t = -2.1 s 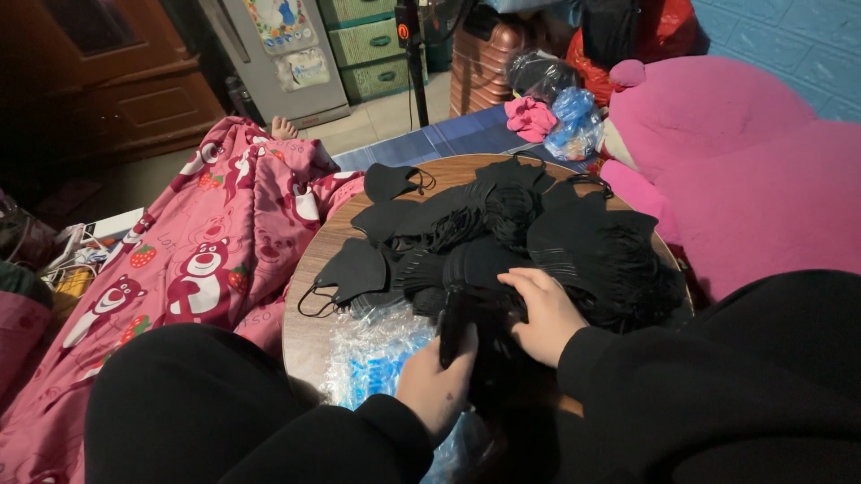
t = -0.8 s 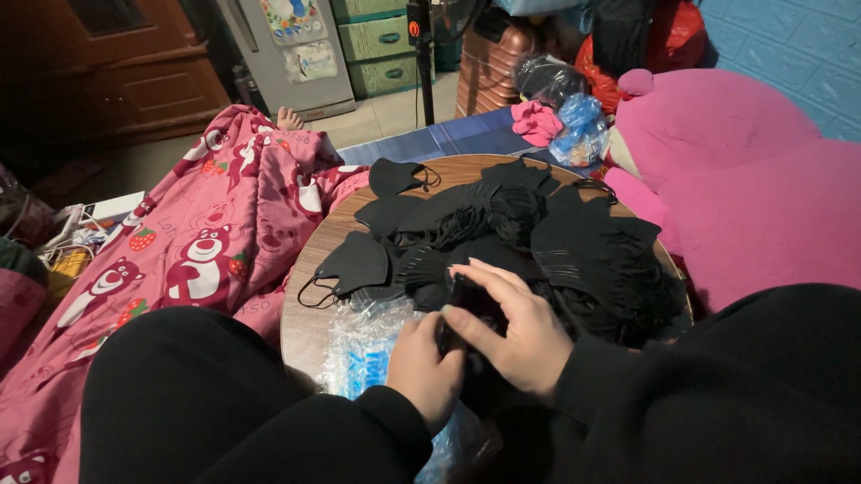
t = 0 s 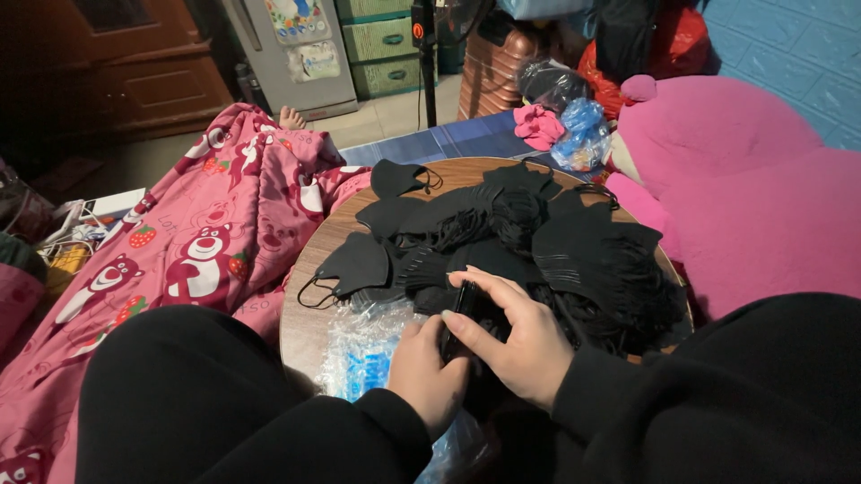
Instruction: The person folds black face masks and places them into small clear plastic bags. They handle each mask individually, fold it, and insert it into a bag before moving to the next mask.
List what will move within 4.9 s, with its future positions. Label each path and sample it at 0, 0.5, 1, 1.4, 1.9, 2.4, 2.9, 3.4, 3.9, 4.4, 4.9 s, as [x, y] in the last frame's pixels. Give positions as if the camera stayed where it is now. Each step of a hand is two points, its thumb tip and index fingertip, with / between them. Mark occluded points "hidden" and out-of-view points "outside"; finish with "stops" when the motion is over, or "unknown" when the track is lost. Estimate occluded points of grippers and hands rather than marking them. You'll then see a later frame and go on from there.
stack of black face masks: [460, 319] [461, 319] [430, 302] [408, 289] [395, 286] [401, 287] [403, 287] [408, 301] [421, 299] [450, 309] [455, 308]
black face mask: hidden hidden hidden hidden [484, 271] [487, 273] [520, 277] [451, 296] [471, 297] [461, 307] hidden
left hand: [459, 358]/[455, 327] [460, 356]/[458, 344] [437, 310]/[445, 326] [422, 297]/[433, 323] [412, 289]/[431, 319] [417, 288]/[433, 317] [413, 285]/[431, 314] [431, 303]/[453, 311] [447, 311]/[458, 319] [457, 313]/[478, 334] [473, 338]/[481, 349]
right hand: [458, 326]/[457, 281] [457, 328]/[456, 285] [488, 300]/[495, 267] [508, 314]/[504, 272] [508, 307]/[502, 272] [509, 314]/[497, 272] [526, 252]/[528, 263] [458, 339]/[440, 294] [499, 286]/[495, 263] [477, 298]/[467, 278] [474, 296]/[468, 265]

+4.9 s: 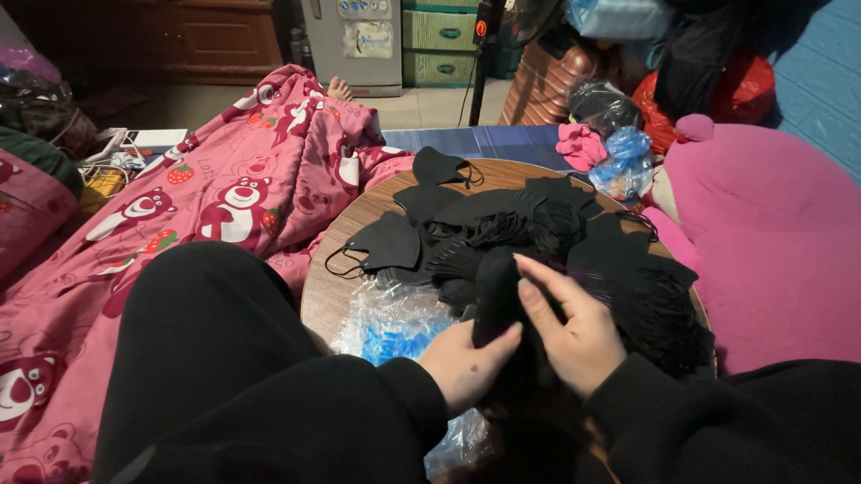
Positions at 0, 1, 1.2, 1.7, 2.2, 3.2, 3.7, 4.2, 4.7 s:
stack of black face masks: [498, 302] [487, 311] [469, 289] [412, 257] [411, 260] [417, 270] [438, 272] [444, 276] [473, 291]
black face mask: hidden hidden hidden hidden [521, 272] [517, 279] [501, 281] [500, 286] [534, 292]
left hand: [511, 335]/[513, 348] [492, 338]/[492, 345] [479, 317]/[478, 310] [432, 252]/[433, 274] [426, 259]/[441, 282] [427, 266]/[449, 296] [442, 258]/[487, 287] [469, 282]/[482, 293] [497, 296]/[515, 319]
right hand: [523, 294]/[519, 263] [498, 321]/[497, 258] [514, 311]/[518, 262] [524, 320]/[538, 264] [526, 327]/[537, 275] [538, 307]/[531, 296] [535, 319]/[504, 295] [537, 311]/[537, 259] [561, 279]/[562, 255]

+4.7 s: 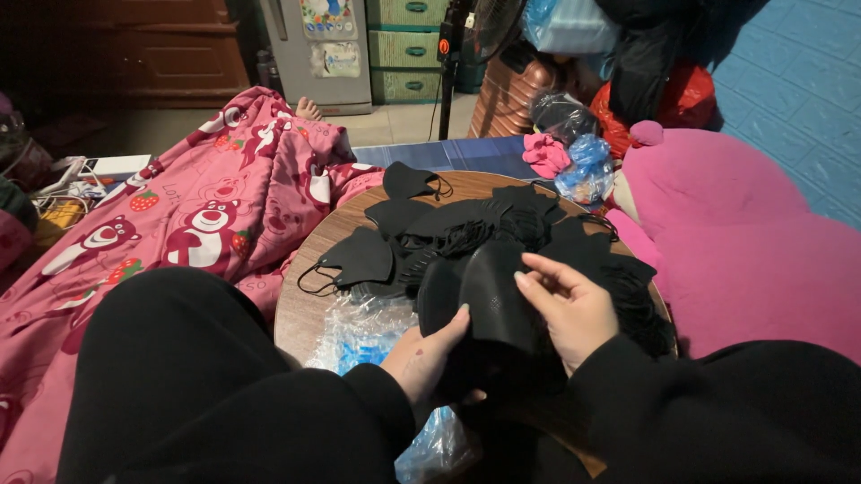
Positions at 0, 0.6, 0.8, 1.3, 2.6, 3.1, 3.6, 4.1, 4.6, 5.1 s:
stack of black face masks: [441, 301] [468, 307] [468, 309] [459, 339] [367, 275] [346, 270] [428, 288] [460, 310] [464, 316] [462, 339]
black face mask: [500, 298] [481, 308] hidden hidden hidden hidden hidden hidden hidden hidden
black face mask: hidden hidden hidden hidden [471, 361] [484, 324] [488, 299] [473, 312] hidden hidden
left hand: [464, 304]/[484, 325] [482, 318]/[495, 344] [486, 324]/[496, 346] [481, 358]/[477, 372] [382, 276]/[392, 298] [363, 260]/[366, 287] [483, 281]/[468, 315] [470, 313]/[488, 350] [477, 325]/[493, 349] [485, 364]/[478, 373]
right hand: [525, 284]/[526, 261] [496, 311]/[484, 283] [497, 312]/[483, 288] [471, 337]/[455, 290] [482, 388]/[467, 326] [512, 298]/[518, 299] [497, 289]/[507, 268] [494, 303]/[489, 282] [492, 306]/[488, 289] [464, 330]/[450, 297]

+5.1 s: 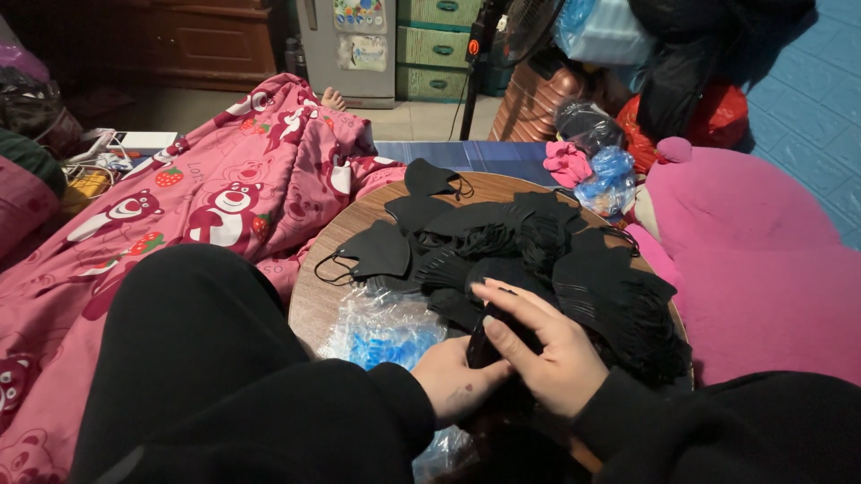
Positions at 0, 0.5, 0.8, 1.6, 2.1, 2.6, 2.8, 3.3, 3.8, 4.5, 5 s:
stack of black face masks: [484, 339] [486, 329] [479, 316] [502, 330] [500, 330] [499, 332] [500, 331] [486, 352] [506, 359] [483, 365] [485, 367]
small clear plastic bag: hidden hidden hidden hidden [402, 367] [409, 358] [403, 356] [431, 276] [438, 276] [472, 301] [477, 298]
left hand: [505, 366]/[496, 374] [493, 362]/[492, 378] [488, 334]/[483, 353] [488, 323]/[452, 341] [382, 322]/[347, 332] [380, 328]/[365, 333] [369, 309]/[370, 314] [380, 242]/[392, 247] [388, 241]/[414, 278] [470, 318]/[473, 315] [463, 312]/[462, 319]
right hand: [490, 330]/[477, 296] [491, 335]/[495, 275] [509, 346]/[505, 301] [518, 311]/[515, 315] [528, 306]/[524, 314] [517, 310]/[517, 315] [516, 309]/[516, 316] [516, 311]/[500, 319] [526, 328]/[525, 343] [515, 357]/[488, 323] [505, 355]/[486, 322]

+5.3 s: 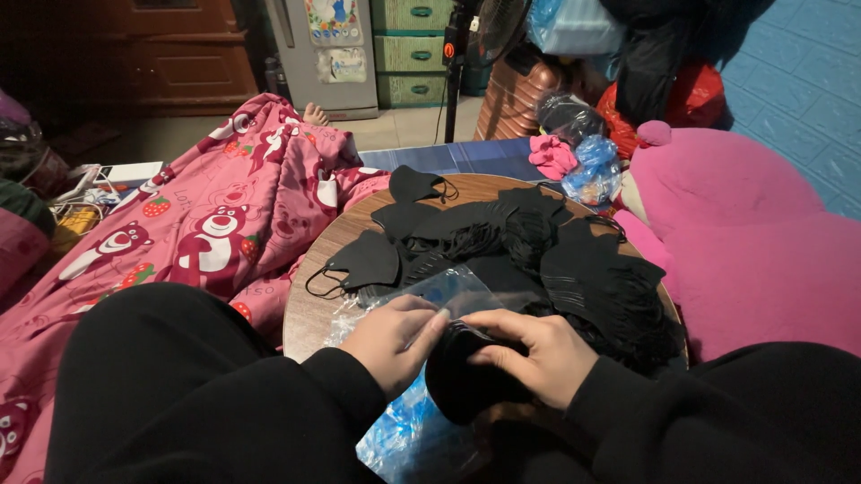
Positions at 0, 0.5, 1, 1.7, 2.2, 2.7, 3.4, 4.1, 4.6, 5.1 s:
stack of black face masks: [465, 374] [465, 380] [477, 358] [500, 339] [498, 335] [490, 321] [476, 316] [469, 334] [457, 273] [519, 307]
small clear plastic bag: [451, 301] [444, 299] [432, 278] [450, 272] [452, 278] [453, 290] [481, 316] [492, 337] [461, 263] [524, 300]
left hand: [442, 321]/[442, 329] [443, 322]/[445, 326] [453, 323]/[464, 289] [481, 335]/[486, 301] [477, 334]/[485, 301] [491, 338]/[498, 305] [559, 411]/[579, 369] [449, 307]/[435, 332] [408, 247]/[403, 271] [493, 337]/[499, 345]
right hand: [488, 360]/[465, 323] [481, 363]/[464, 330] [497, 321]/[487, 320] [526, 294]/[501, 297] [526, 297]/[503, 306] [511, 309]/[498, 307] [512, 320]/[502, 308] [494, 336]/[496, 328] [572, 265]/[548, 309] [560, 281]/[543, 283]

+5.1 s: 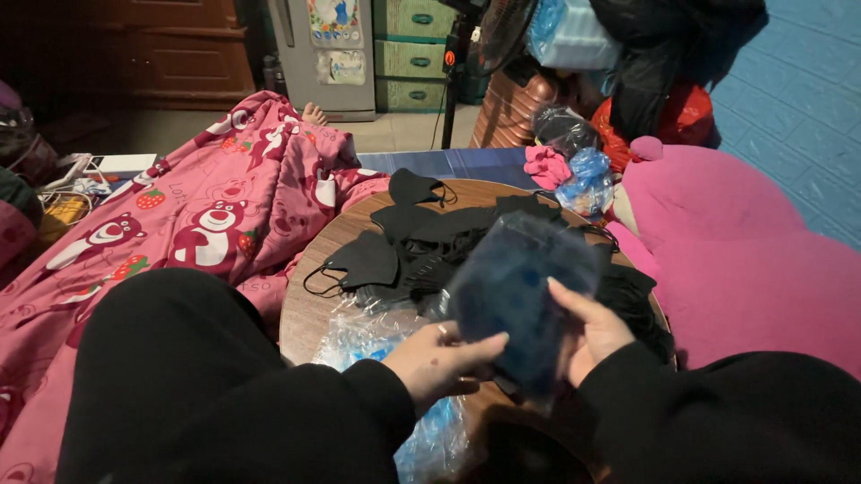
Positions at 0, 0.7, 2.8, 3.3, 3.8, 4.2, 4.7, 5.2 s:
stack of black face masks: [518, 309] [468, 311] hidden hidden hidden hidden hidden hidden
small clear plastic bag: [522, 302] [461, 298] hidden hidden hidden hidden hidden hidden
black face mask: [587, 271] [587, 271] [587, 271] [587, 271] [587, 271] [572, 266] [560, 264] [507, 266]
left hand: [494, 337]/[498, 345] [456, 300]/[468, 309] [469, 392]/[440, 417] [472, 398]/[445, 423] [477, 418]/[452, 431] [476, 409]/[449, 419] [484, 382]/[471, 387] [462, 304]/[465, 340]
right hand: [558, 285]/[540, 287] [531, 311]/[516, 313] unknown

